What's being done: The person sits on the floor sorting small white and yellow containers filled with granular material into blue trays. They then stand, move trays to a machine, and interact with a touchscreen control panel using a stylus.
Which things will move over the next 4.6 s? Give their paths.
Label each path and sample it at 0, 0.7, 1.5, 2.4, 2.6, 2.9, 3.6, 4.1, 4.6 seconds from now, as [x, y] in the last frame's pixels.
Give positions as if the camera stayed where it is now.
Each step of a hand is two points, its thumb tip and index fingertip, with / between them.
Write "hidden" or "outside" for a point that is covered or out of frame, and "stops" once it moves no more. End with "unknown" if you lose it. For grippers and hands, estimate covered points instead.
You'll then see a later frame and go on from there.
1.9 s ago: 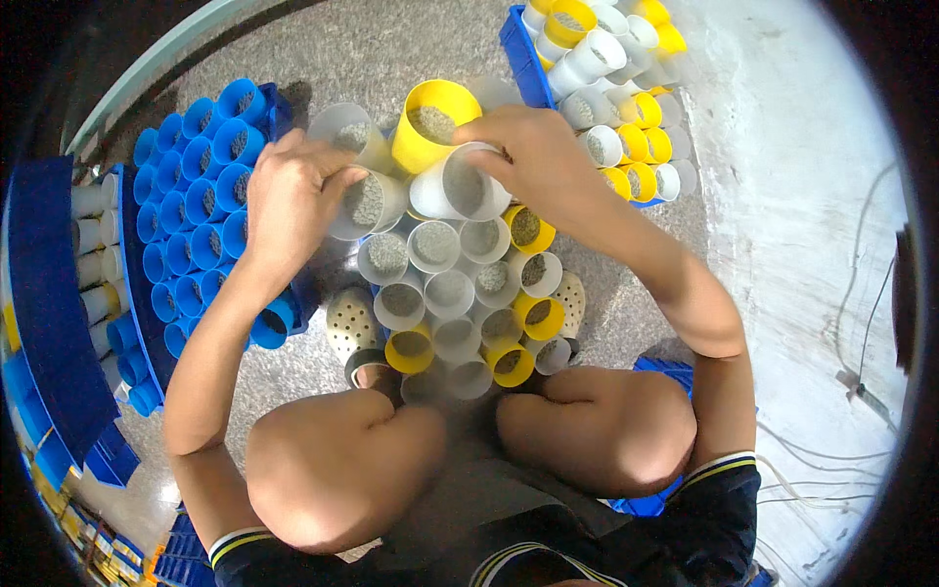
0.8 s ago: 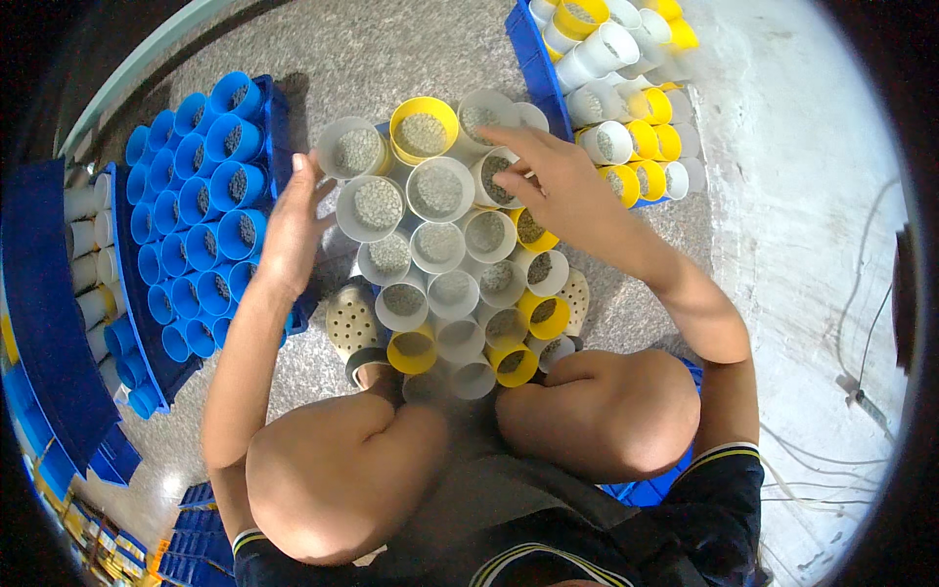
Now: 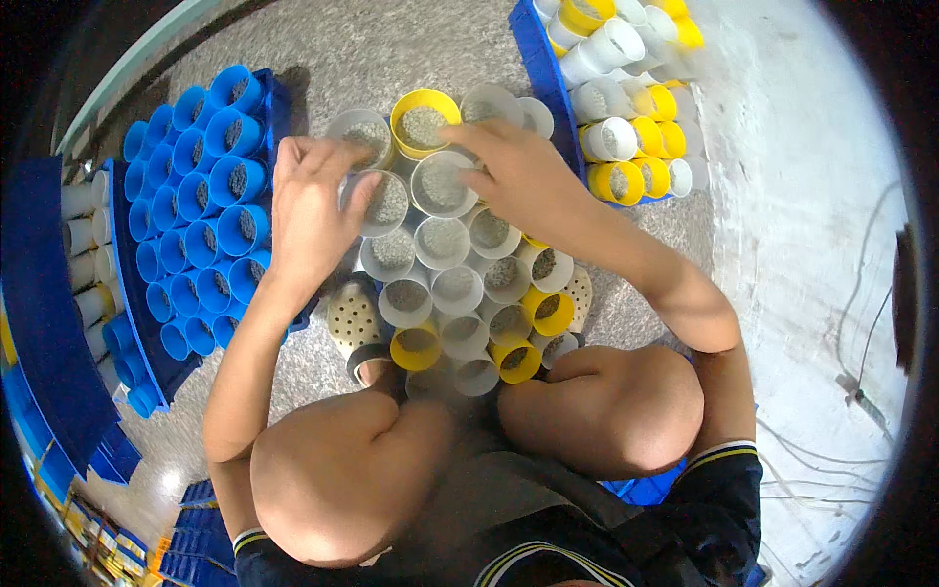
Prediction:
pair of translucent cups of granules: [367, 172] [358, 171] [350, 175] [359, 161] [360, 157] [362, 159] [366, 167] [366, 168] [353, 152]
left hand: [367, 177]/[365, 153] [360, 178]/[355, 163] [323, 223]/[344, 198] [326, 207]/[348, 188] [326, 204]/[346, 184] [330, 208]/[351, 187] [338, 188]/[343, 164] [360, 176]/[360, 161] [343, 161]/[350, 152]
right hand: [465, 175]/[446, 136] [459, 165]/[452, 151] [445, 172]/[435, 155] [455, 162]/[435, 142] [459, 161]/[438, 140] [451, 164]/[444, 148] [502, 138]/[483, 116] [479, 171]/[452, 171] [494, 188]/[493, 182]

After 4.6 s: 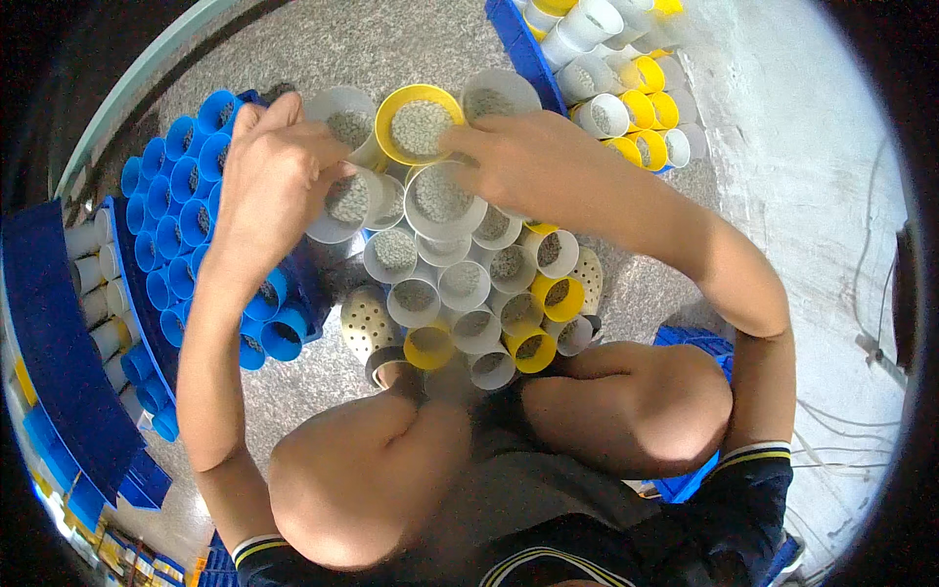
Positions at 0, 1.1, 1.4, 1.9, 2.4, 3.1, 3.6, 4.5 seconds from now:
pair of translucent cups of granules: [342, 161] [352, 143] [350, 154] [350, 159] [348, 148] stops
bunch of yellow and white cups: [433, 161] [421, 190] [393, 207] [409, 188] [400, 196] [394, 197] [403, 195] [403, 193]
white cup of granules: hidden [402, 277] [381, 285] [385, 275] stops
left hand: [333, 171]/[338, 162] [369, 112]/[369, 107] [349, 137]/[351, 139] [352, 135]/[358, 122] [277, 155]/[325, 156] [316, 208]/[362, 193] [326, 199]/[361, 183] [324, 144]/[334, 139]
right hand: [486, 179]/[484, 174] [418, 257]/[416, 239] [403, 270]/[404, 252] [427, 238]/[424, 218] [453, 251]/[413, 216] [465, 206]/[448, 170] [451, 181]/[466, 176] [466, 133]/[420, 119]

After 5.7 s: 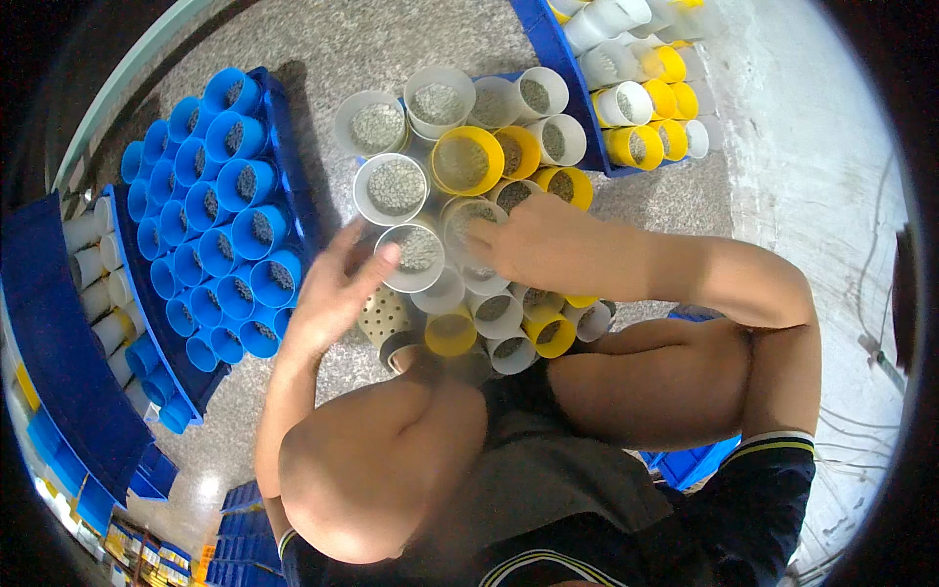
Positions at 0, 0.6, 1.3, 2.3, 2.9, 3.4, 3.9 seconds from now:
white cup of granules: [409, 258] [376, 272] [411, 253] [411, 253] [411, 253] hidden hidden
left hand: [393, 246]/[371, 224] [345, 269]/[357, 288] [312, 540]/[285, 504] [421, 550]/[414, 525] outside [185, 577]/[188, 570] [181, 561]/[187, 556]
right hand: [510, 257]/[494, 244] [536, 247]/[509, 231] [575, 370]/[560, 347] [560, 573]/[557, 546] [606, 557]/[610, 532] outside [188, 573]/[208, 555]

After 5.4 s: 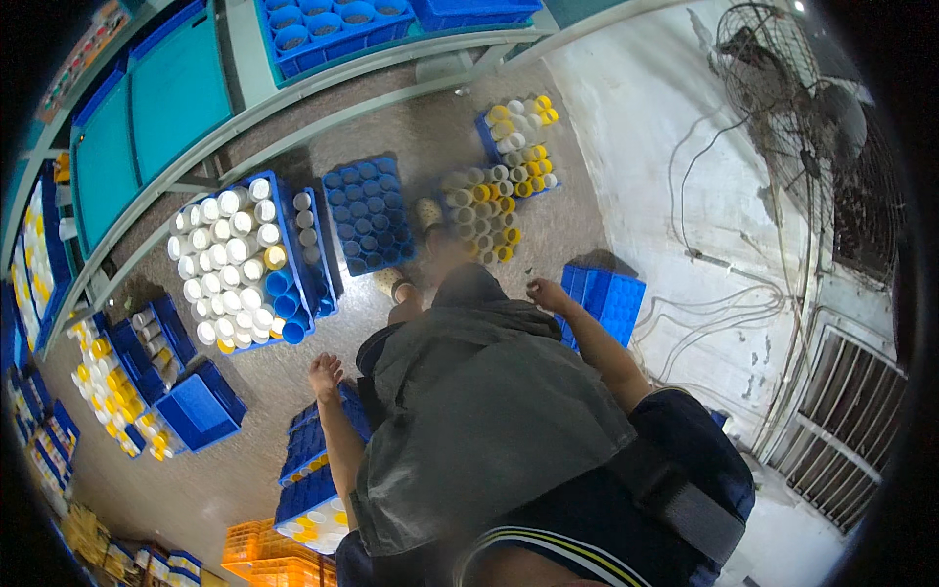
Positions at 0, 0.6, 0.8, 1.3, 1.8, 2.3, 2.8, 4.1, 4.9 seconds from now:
left hand: [325, 355]/[326, 352] [329, 306]/[316, 310] [273, 125]/[242, 121] [316, 25]/[298, 5] unknown
right hand: [527, 294]/[527, 286] [507, 201]/[512, 177] [510, 131]/[513, 117] outside outside outside stops

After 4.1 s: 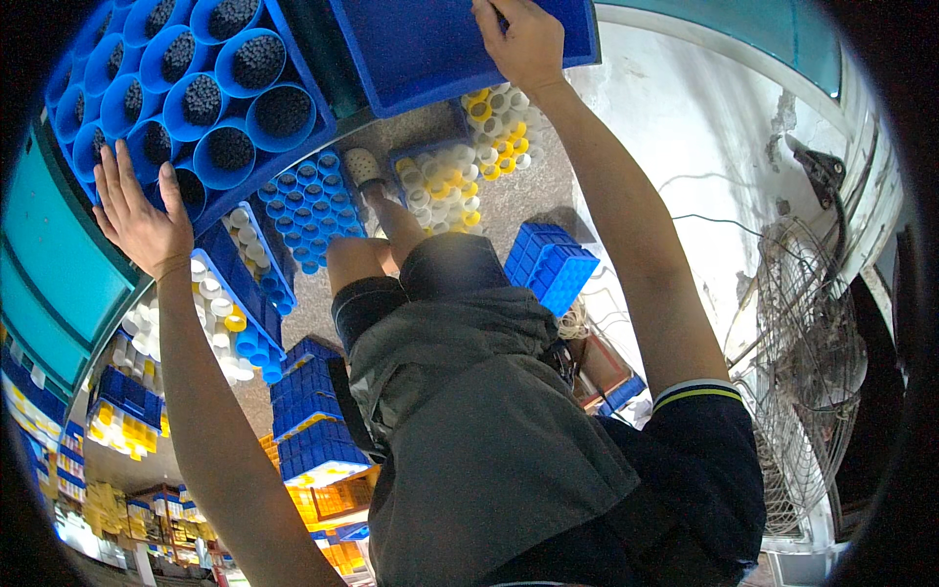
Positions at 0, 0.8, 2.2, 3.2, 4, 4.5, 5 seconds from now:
bunch of blue cups of dark pellets: [241, 109] [241, 109] [241, 109] [241, 109] [241, 109] [241, 109] [228, 64]
right hand: outside/[490, 9] outside/[491, 9] [479, 2]/[486, 6] [479, 3]/[484, 8] [481, 4]/[489, 4] outside/[483, 0] [241, 119]/[197, 52]

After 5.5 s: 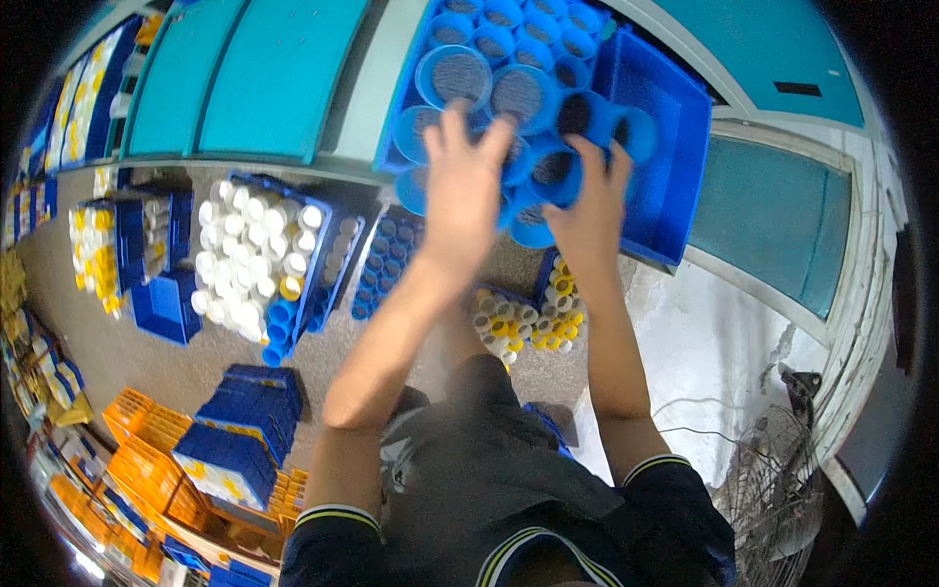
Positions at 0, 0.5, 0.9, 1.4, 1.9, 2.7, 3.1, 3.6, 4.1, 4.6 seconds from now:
bunch of blue cups of dark pellets: [467, 135] [383, 320] [365, 304] stops
bunch of blue cups of dark pellets: [572, 158] [435, 328] [415, 319] [404, 316] stops
bunch of blue cups of dark pellets: [477, 21] hidden hidden hidden [474, 9] [425, 291] [402, 262] [391, 251] stops
bunch of blue cups of dark pellets: [560, 35] hidden hidden hidden [553, 32] [546, 306] [454, 282] [435, 261] stops
left hand: [485, 167]/[506, 125] [392, 337]/[404, 316] [367, 314]/[377, 297] [381, 321]/[386, 294] [480, 23]/outside [452, 314]/[468, 281] [409, 279]/[414, 266] [394, 267]/[403, 237] [403, 298]/[397, 275] [430, 178]/[436, 172]
right hand: [550, 204]/[568, 143] [427, 351]/[435, 319] [401, 333]/[414, 311] [415, 331]/[421, 309] [536, 60]/[559, 13] [525, 349]/[535, 293] [437, 300]/[445, 270] [423, 282]/[430, 255] [416, 287]/[416, 270] [626, 234]/[614, 228]

